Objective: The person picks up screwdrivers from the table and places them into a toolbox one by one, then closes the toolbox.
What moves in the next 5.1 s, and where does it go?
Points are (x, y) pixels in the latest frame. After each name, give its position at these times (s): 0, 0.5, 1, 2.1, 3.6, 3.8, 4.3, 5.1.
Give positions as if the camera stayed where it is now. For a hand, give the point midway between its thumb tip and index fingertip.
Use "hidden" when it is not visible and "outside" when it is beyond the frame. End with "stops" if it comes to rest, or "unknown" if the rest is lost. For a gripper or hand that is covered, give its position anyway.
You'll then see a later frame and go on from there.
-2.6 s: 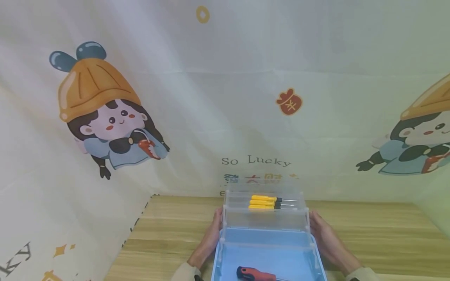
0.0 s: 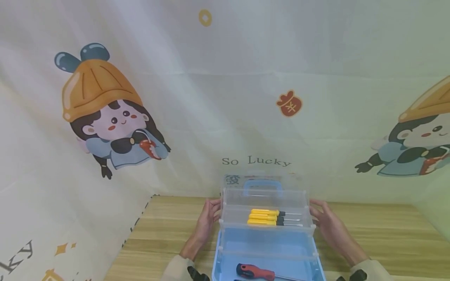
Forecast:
blue plastic toolbox with clear lid: (266, 231) (267, 231) (267, 232) (269, 239) (268, 244) stops
left hand: (211, 196) (209, 194) (208, 196) (205, 204) (215, 223) (216, 224) (217, 227) (224, 217)
right hand: (305, 197) (308, 197) (309, 200) (309, 201) (306, 230) (305, 231) (305, 232) (299, 219)

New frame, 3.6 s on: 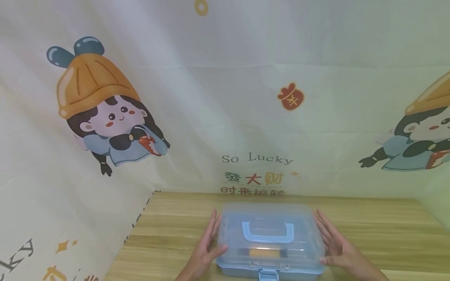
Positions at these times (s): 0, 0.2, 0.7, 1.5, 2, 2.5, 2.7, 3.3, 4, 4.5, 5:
left hand: (216, 219) (217, 221) (218, 223) (224, 214) (240, 212) (254, 214) stops
right hand: (308, 226) (307, 228) (307, 228) (300, 215) (280, 220) (266, 235) (264, 243) (257, 263) (254, 264) (254, 259) (254, 265)

